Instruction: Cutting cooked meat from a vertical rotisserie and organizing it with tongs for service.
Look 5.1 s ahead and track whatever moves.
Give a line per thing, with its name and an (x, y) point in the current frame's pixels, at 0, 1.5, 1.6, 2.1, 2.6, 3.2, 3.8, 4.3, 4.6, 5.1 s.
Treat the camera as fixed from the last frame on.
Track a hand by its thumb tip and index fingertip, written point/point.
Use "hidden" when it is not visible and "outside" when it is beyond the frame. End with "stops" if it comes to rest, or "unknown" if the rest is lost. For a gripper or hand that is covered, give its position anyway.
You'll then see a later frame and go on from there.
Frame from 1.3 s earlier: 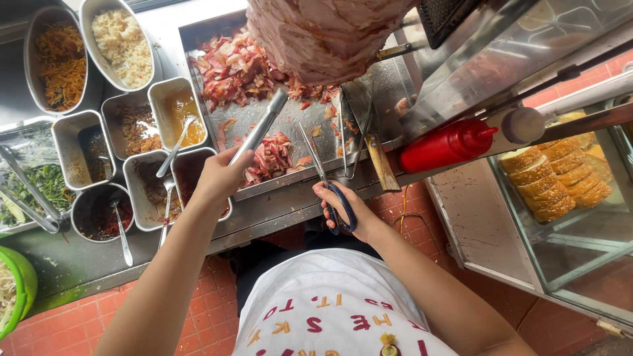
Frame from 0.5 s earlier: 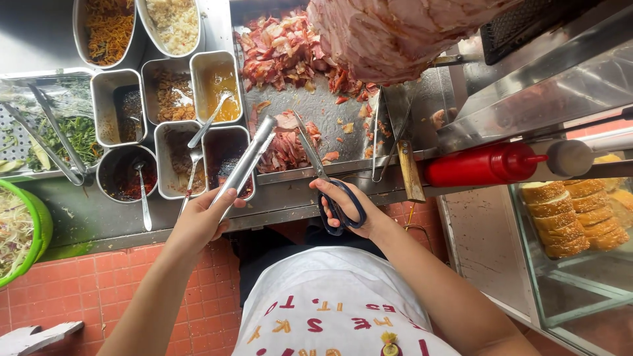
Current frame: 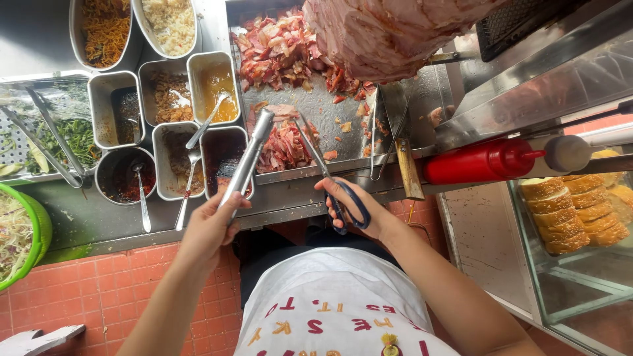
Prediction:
metal tongs: (247, 160) (263, 180) (265, 180) (267, 182) (261, 182) (260, 182) (262, 179) (259, 95) (262, 82) (257, 81)
dark-handled kitchen scissors: (327, 178) (319, 173) (319, 173) (321, 173) (320, 176) (317, 180) (331, 179) (351, 182) stops
pale pink meat slice: (283, 112) (296, 130) (298, 132) (300, 132) (285, 133) hidden hidden hidden hidden hidden
left hand: (237, 195)/(246, 190) (254, 211)/(260, 203) (256, 212)/(262, 205) (255, 213)/(264, 219) (254, 215)/(255, 203) (253, 215)/(253, 202) (255, 214)/(239, 191) (241, 115)/(242, 94) (244, 100)/(250, 77) (233, 101)/(242, 78)
right hand: (327, 179)/(317, 192) (313, 172)/(307, 184) (313, 174)/(307, 185) (317, 173)/(308, 184) (318, 175)/(309, 189) (313, 180)/(309, 197) (326, 183)/(322, 194) (346, 190)/(341, 194) stops

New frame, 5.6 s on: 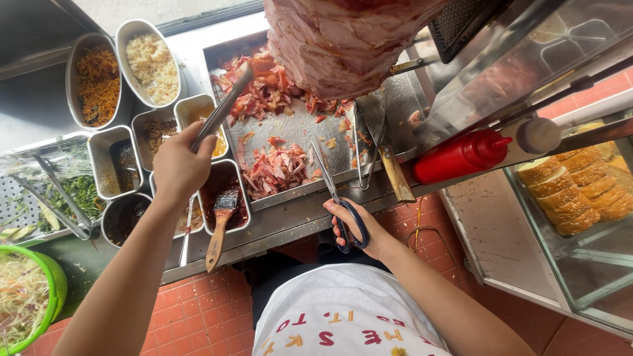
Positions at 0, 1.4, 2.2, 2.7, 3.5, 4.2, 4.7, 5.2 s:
metal tongs: (222, 108) (266, 211) (266, 209) (263, 204) (258, 211) (257, 213) (223, 149) (222, 131)
dark-handled kitchen scissors: (334, 195) (307, 194) (307, 197) (302, 198) (309, 202) (313, 200) (323, 193) (326, 193)
reddish-pink meat slice: (257, 67) (291, 164) (293, 164) (286, 158) (285, 167) hidden hidden hidden
left hand: (212, 139)/(203, 123) (260, 241)/(264, 234) (256, 240)/(261, 236) (254, 236)/(259, 230) (250, 239)/(255, 234) (252, 244)/(241, 229) (224, 172)/(208, 162) (211, 152)/(207, 137)
right hand: (329, 204)/(328, 210) (302, 184)/(299, 205) (307, 189)/(304, 212) (302, 194)/(296, 216) (301, 210)/(310, 220) (306, 207)/(311, 218) (318, 204)/(318, 210) (321, 203)/(321, 209)

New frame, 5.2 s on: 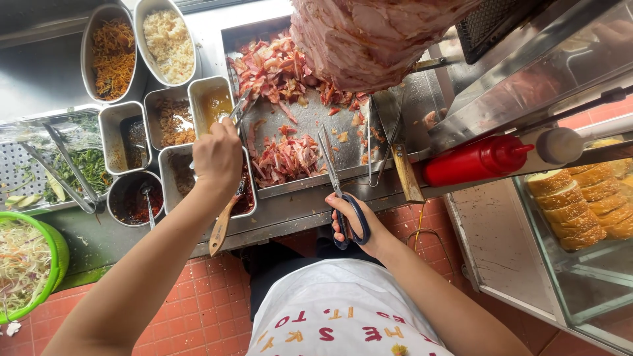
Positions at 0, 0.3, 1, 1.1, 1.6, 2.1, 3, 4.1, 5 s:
metal tongs: (235, 117) (233, 121) (257, 174) (256, 176) (265, 185) (269, 189) (273, 193) (273, 191) (271, 189)
dark-handled kitchen scissors: (336, 188) (332, 191) (322, 188) (321, 189) (320, 190) (327, 192) stops
broad pink meat slice: hidden hidden (295, 136) (294, 138) (304, 147) (306, 148) (309, 159) (308, 155) (307, 150)
left hand: (223, 138)/(219, 121) (222, 145)/(216, 138) (235, 204)/(244, 210) (236, 206)/(245, 208) (246, 212)/(253, 217) (252, 216)/(260, 216) (255, 219)/(263, 221) (258, 217)/(264, 212) (258, 216)/(262, 208)
right hand: (330, 198)/(329, 204) (325, 200)/(324, 205) (318, 190)/(314, 205) (320, 191)/(313, 206) (323, 187)/(313, 206) (323, 191)/(321, 210) stops

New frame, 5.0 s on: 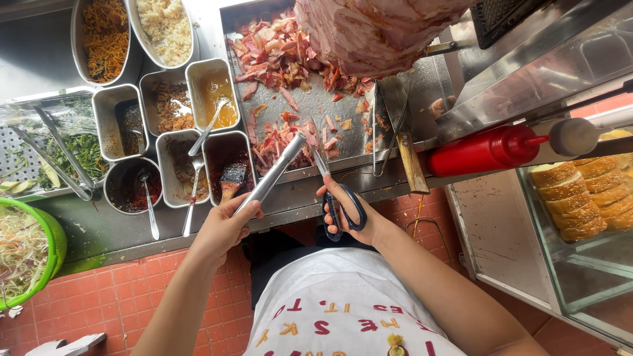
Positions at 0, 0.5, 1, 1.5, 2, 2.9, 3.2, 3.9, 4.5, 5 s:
metal tongs: (271, 175) (268, 173) (257, 129) (257, 119) (258, 129) (266, 161) (264, 162) (241, 133) (246, 124) (272, 163)
dark-handled kitchen scissors: (327, 179) (328, 179) (343, 176) (346, 176) (335, 177) (328, 177) (327, 178) (341, 175) (342, 173) (332, 176)
small pink meat strip: hidden hidden hidden (293, 97) (301, 101) (307, 128) (305, 129) hidden hidden hidden
left hand: (258, 203)/(262, 195) (252, 202)/(257, 196) (250, 150)/(241, 142) (253, 134)/(246, 130) (247, 152)/(245, 143) (252, 189)/(253, 181) (252, 191)/(253, 185) (234, 157)/(224, 144) (239, 145)/(232, 130) (258, 187)/(255, 174)
right hand: (329, 176)/(321, 197) (328, 180)/(322, 199) (338, 178)/(331, 190) (340, 181)/(334, 192) (324, 182)/(325, 191) (318, 181)/(319, 190) (318, 182)/(321, 194) (331, 181)/(335, 192) (333, 183)/(335, 190) (324, 181)/(329, 195)

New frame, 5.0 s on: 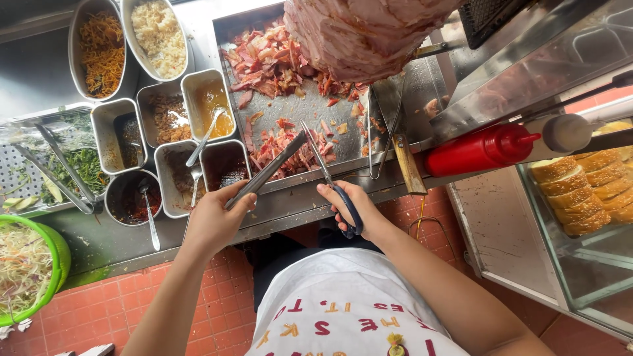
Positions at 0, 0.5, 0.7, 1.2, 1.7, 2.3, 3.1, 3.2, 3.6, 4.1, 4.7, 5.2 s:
metal tongs: (267, 171) (268, 158) (246, 133) (234, 114) (239, 124) (240, 140) (266, 171) (266, 171) (271, 169) (274, 174) (268, 173) (267, 174)
dark-handled kitchen scissors: (328, 181) (345, 179) (343, 179) (341, 180) (332, 181) stops
browned pink meat slice: hidden hidden hidden hidden (265, 91) (280, 96) (311, 145) (311, 145) (315, 143) (316, 145) (314, 142) (309, 143)
left hand: (254, 196)/(251, 183) (260, 183)/(248, 163) (243, 156)/(230, 149) (235, 127)/(231, 133) (239, 141)/(238, 147) (224, 155)/(230, 166) (251, 194)/(253, 186) (252, 192)/(254, 184) (254, 192)/(260, 187) (258, 196)/(264, 192) (252, 197)/(256, 189) (251, 197)/(255, 190)
right hand: (320, 186)/(327, 200) (336, 184)/(341, 198) (335, 185)/(338, 198) (332, 186)/(334, 195) (323, 189)/(326, 197) (322, 191)/(325, 197) (324, 183)/(326, 199) (324, 182)/(326, 199) (322, 182)/(320, 196) (322, 182)/(325, 197) (330, 178)/(320, 198) (323, 184)/(326, 201)

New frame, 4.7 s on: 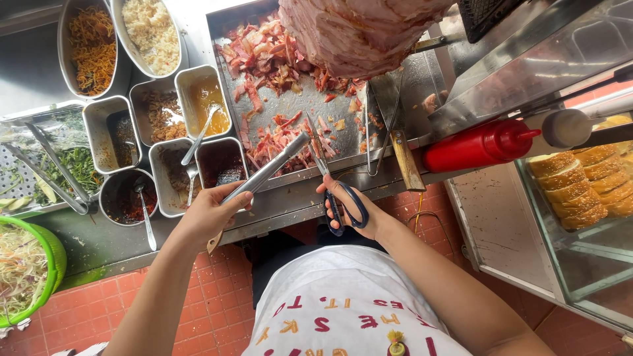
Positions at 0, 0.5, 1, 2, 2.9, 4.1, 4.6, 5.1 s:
metal tongs: (267, 171) (265, 172) (267, 173) (259, 150) (288, 186) (235, 104) (230, 113) (245, 88)
dark-handled kitchen scissors: (327, 176) (330, 180) (339, 181) (327, 177) (329, 174) (349, 179) (346, 178) (343, 178)
thin pink meat piece: hidden hidden hidden (292, 108) (323, 145) hidden hidden hidden
left hand: (251, 195)/(255, 187) (250, 196)/(254, 188) (257, 198)/(245, 178) (252, 181)/(249, 167) (279, 214)/(282, 209) (234, 126)/(222, 121) (220, 127)/(216, 132) (247, 109)/(228, 113)
right hand: (329, 176)/(320, 195) (323, 181)/(325, 199) (334, 185)/(331, 198) (328, 178)/(317, 194) (326, 167)/(320, 189) (349, 176)/(337, 192) (345, 178)/(335, 190) (341, 179)/(332, 191)

